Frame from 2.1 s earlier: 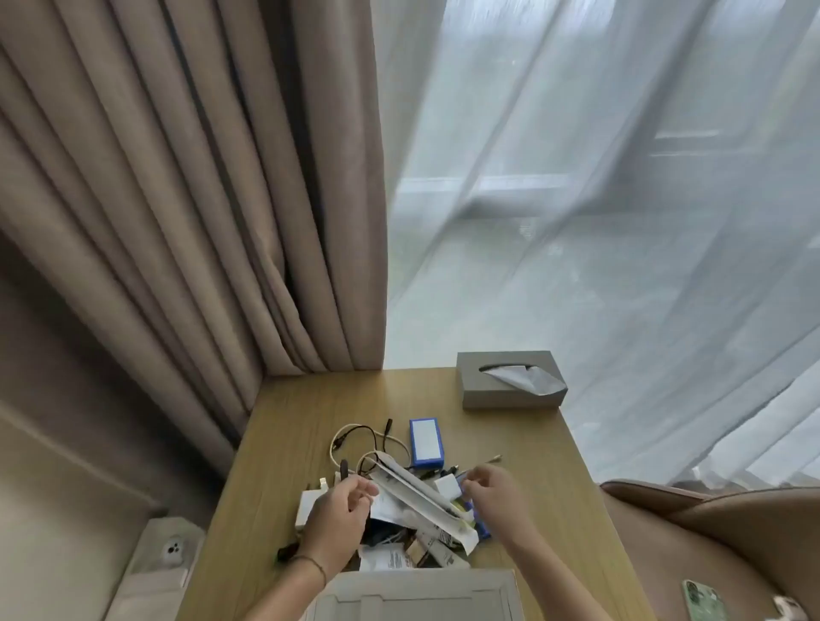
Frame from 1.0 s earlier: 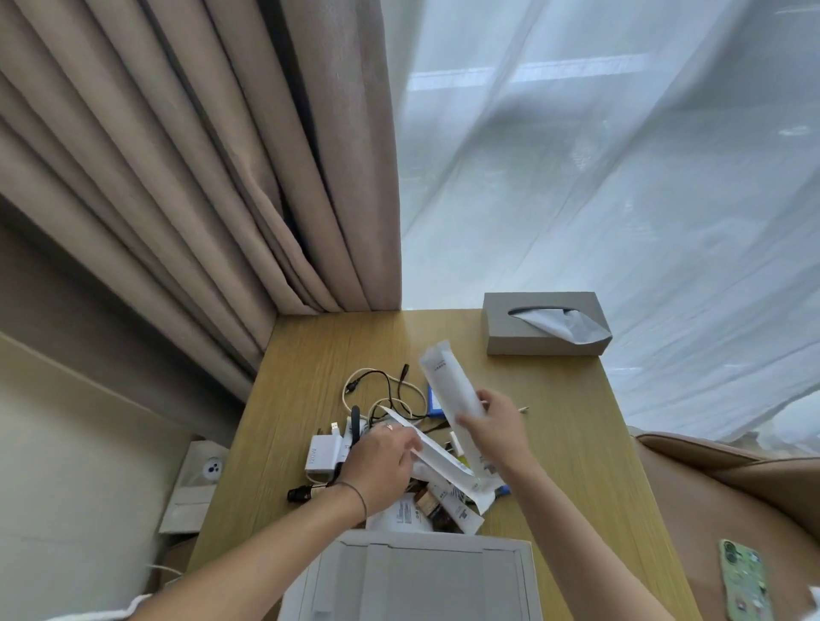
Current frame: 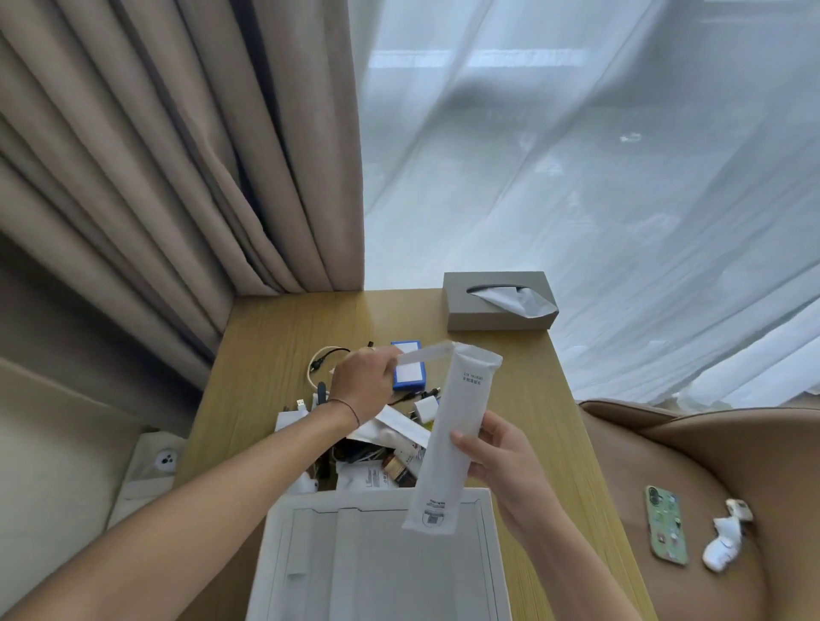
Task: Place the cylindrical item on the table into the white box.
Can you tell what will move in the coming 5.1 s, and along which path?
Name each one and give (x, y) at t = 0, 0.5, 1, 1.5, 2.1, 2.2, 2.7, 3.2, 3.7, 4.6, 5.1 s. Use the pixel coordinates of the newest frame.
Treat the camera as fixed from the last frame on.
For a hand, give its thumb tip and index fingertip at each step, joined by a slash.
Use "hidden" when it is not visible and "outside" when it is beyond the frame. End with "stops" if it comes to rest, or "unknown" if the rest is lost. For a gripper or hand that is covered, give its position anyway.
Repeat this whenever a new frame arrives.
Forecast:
long white wrapped packet: (452, 438) (402, 550) (380, 599) (381, 600) (379, 604) stops
long white wrapped packet: (416, 356) (318, 394) (223, 499) (288, 595) (389, 611) (395, 612) (400, 610) (378, 610) stops
long white wrapped packet: (406, 428) (406, 428) (406, 428) (406, 428) (406, 428) (406, 428) (406, 428) (387, 424) (376, 407) (447, 439) (434, 530)
small white sachet: (363, 430) (363, 430) (363, 430) (363, 430) (363, 430) (363, 430) (363, 430) (363, 430) (363, 430) (384, 430) (379, 397)
left hand: (386, 360)/(396, 365) (310, 400)/(326, 396) (237, 495)/(252, 498) (297, 571)/(306, 547) (386, 591)/(389, 583) (392, 592)/(395, 587) (402, 590)/(383, 582) (370, 543)/(376, 555) (316, 470)/(328, 479) (362, 438)/(383, 406) (361, 396)/(363, 405)
right hand: (448, 436)/(443, 416) (397, 554)/(391, 530) (372, 595)/(373, 574) (365, 587)/(396, 594) (422, 550)/(417, 567) (421, 552)/(419, 566) (429, 547)/(423, 560) (408, 424)/(396, 428) (386, 416)/(386, 411) (436, 392)/(424, 410) (422, 489)/(448, 535)

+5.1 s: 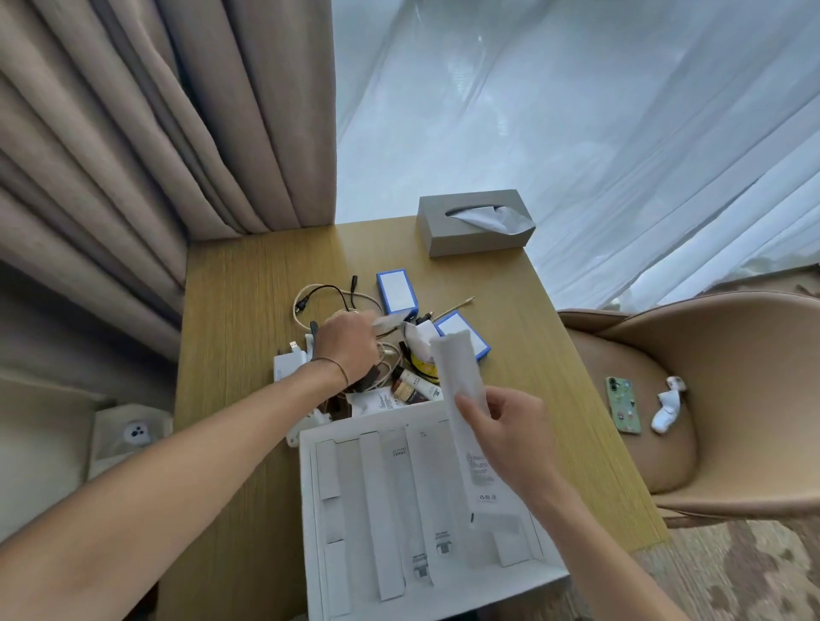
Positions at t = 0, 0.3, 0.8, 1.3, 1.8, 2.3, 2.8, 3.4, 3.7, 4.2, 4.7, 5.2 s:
long white wrapped packet: (471, 429) (458, 461) (461, 495) (462, 499) (473, 510) stops
small white sachet: (388, 323) (375, 316) (375, 396) (386, 476) (409, 519) (426, 540) stops
sachet with patterned edge: (420, 346) (420, 346) (420, 346) (420, 346) (420, 346) (420, 346) (420, 346) (401, 358) (398, 359) (425, 331) (448, 389) (444, 460)
small white sachet: (373, 402) (373, 402) (373, 402) (373, 402) (373, 402) (373, 402) (373, 402) (373, 402) (373, 402) (373, 402) (382, 396) (390, 391)
left hand: (370, 324)/(371, 334) (368, 318)/(376, 329) (367, 396)/(378, 384) (382, 478)/(367, 440) (408, 526)/(398, 470) (422, 531)/(424, 485) (430, 506)/(439, 472) (377, 413)/(390, 390) (370, 400)/(383, 387) (368, 377)/(383, 375) (391, 407)/(401, 375) (383, 394)/(398, 373)
right hand: (460, 394)/(490, 429) (456, 441)/(480, 465) (460, 463)/(456, 462) (458, 480)/(448, 480) (466, 472)/(466, 480) (463, 461)/(465, 473) (458, 385)/(451, 390) (414, 369)/(411, 348) (407, 375)/(406, 347) (435, 332)/(426, 324) (448, 386)/(438, 369) (442, 467)/(432, 442)

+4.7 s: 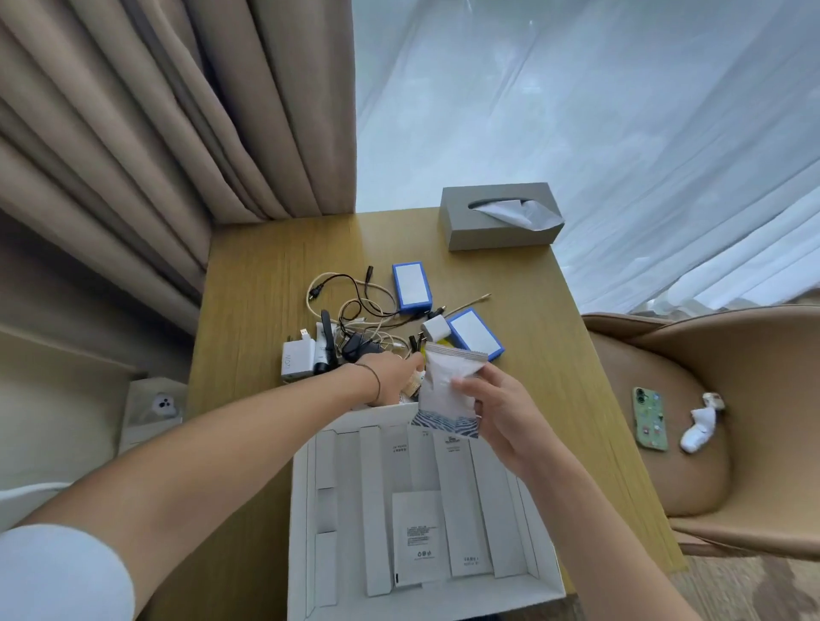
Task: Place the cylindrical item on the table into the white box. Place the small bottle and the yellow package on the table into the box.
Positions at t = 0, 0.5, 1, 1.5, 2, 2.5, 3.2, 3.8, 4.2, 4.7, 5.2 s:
sachet with patterned edge: (450, 391) (441, 463) (410, 461) (412, 464) (410, 458) stops
small white sachet: (388, 392) (396, 386) (345, 378) (365, 500) (442, 526) (456, 531) stops
yellow tea packet: (450, 366) (450, 366) (450, 366) (450, 366) (450, 366) (450, 366) (450, 366) (429, 353) (430, 356) (430, 357) (431, 336)
left hand: (396, 402)/(409, 370) (389, 388)/(406, 368) (348, 353)/(341, 340) (359, 471)/(351, 452) (437, 506)/(439, 488) (446, 508)/(452, 494) (458, 447)/(474, 423) (386, 390)/(401, 379) (347, 375)/(364, 370) (304, 378)/(319, 375) (300, 367)/(310, 356)
right hand: (450, 387)/(441, 368) (438, 470)/(430, 443) (409, 453)/(414, 450) (412, 448)/(426, 455) (463, 450)/(457, 456) (472, 450)/(462, 457) (473, 354)/(470, 364) (443, 356)/(443, 350) (442, 353)/(443, 348) (439, 353)/(436, 342) (425, 331)/(426, 328)

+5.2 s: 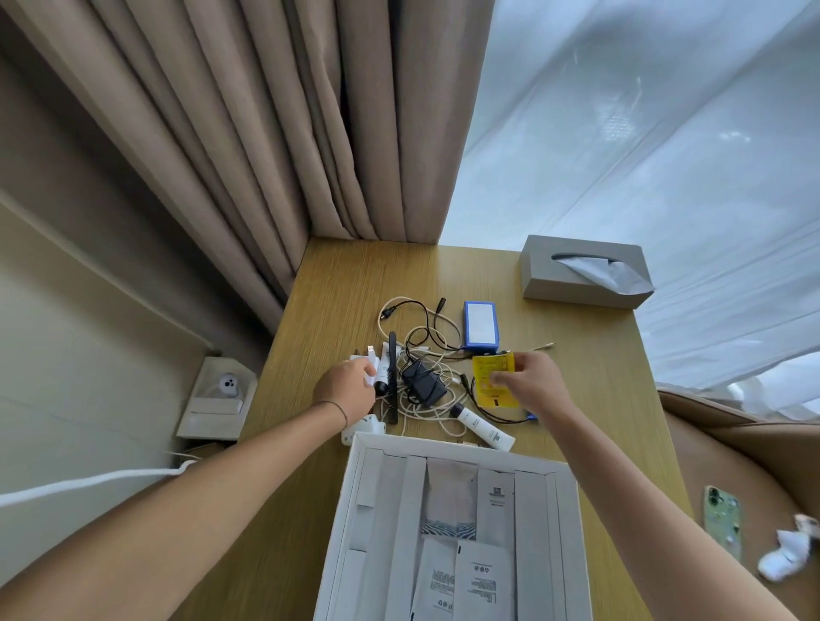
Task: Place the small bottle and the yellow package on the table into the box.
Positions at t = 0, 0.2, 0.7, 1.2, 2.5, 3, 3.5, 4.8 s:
yellow tea packet: (495, 380) (488, 392) (491, 433) (509, 480) (475, 493) (497, 508) stops
white tube with black cap: (382, 371) (382, 371) (385, 365) (388, 359) (413, 523) (435, 587) (426, 603) (426, 585)
white square charger: (364, 364) (359, 366) (345, 373) (332, 381) (339, 388) stops
left hand: (363, 382)/(374, 373) (375, 374)/(381, 356) (385, 384)/(395, 349) (384, 373)/(375, 371) (425, 488)/(428, 496) (446, 552)/(447, 533) (440, 554)/(447, 522) (431, 414)/(440, 411)
right hand: (489, 374)/(490, 371) (481, 385)/(485, 376) (485, 426)/(486, 418) (515, 455)/(503, 454) (487, 495)/(482, 511) (497, 524)/(498, 539) (498, 526)/(497, 540) (487, 415)/(488, 411)

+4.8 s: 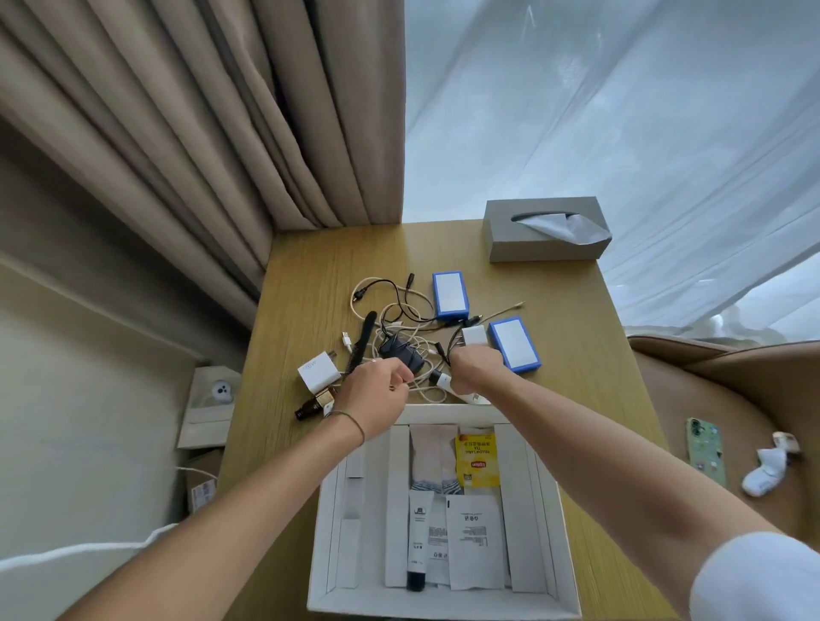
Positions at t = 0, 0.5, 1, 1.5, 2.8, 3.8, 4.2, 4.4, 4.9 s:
white tube with black cap: (455, 388) (460, 379) (474, 334) (503, 419) (460, 466) (460, 466) (456, 475) stops
small amber bottle: hidden hidden (457, 404) hidden (400, 487) (370, 562) (376, 553) stops
left hand: (402, 381)/(411, 376) (389, 382)/(399, 380) (440, 383)/(453, 383) (472, 412)/(466, 407) (408, 488)/(412, 455) (358, 524)/(366, 523) (406, 476)/(407, 469) (357, 415)/(371, 414) (303, 410)/(323, 390)
right hand: (461, 376)/(461, 373) (440, 372)/(455, 366) (467, 330)/(461, 353) (485, 402)/(498, 427) (469, 462)/(470, 465) (438, 486)/(432, 464) (420, 442)/(405, 438) (404, 411)/(390, 410) (373, 399)/(357, 400)

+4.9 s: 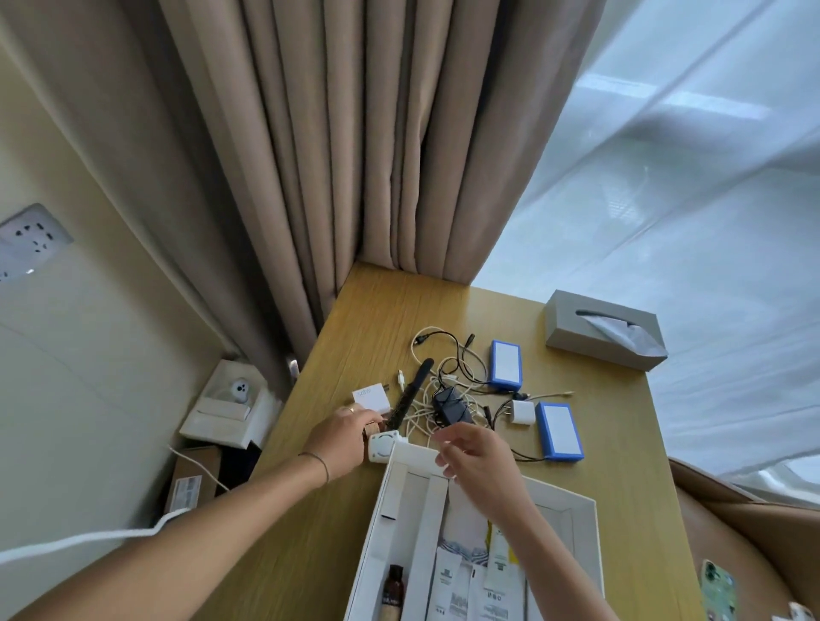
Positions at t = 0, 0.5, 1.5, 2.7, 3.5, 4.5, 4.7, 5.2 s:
small amber bottle: (369, 429) (377, 422) (304, 473) (341, 526) (392, 496) (428, 505) (420, 494) (417, 499)
white rounded plug-in device: (384, 446) (384, 446) hidden (410, 515) (402, 541) stops
left hand: (359, 433)/(380, 419) (357, 440)/(377, 406) (320, 463)/(324, 471) (352, 498)/(355, 498) (403, 478)/(401, 465) (405, 479)/(420, 476) (383, 477)/(392, 474) (382, 478)/(391, 474)
right hand: (447, 444)/(431, 440) (431, 429)/(415, 433) (382, 442)/(383, 432) (410, 498)/(420, 496) (388, 544)/(404, 504) (424, 492)/(428, 511) (417, 500)/(424, 502) (419, 496)/(423, 506)

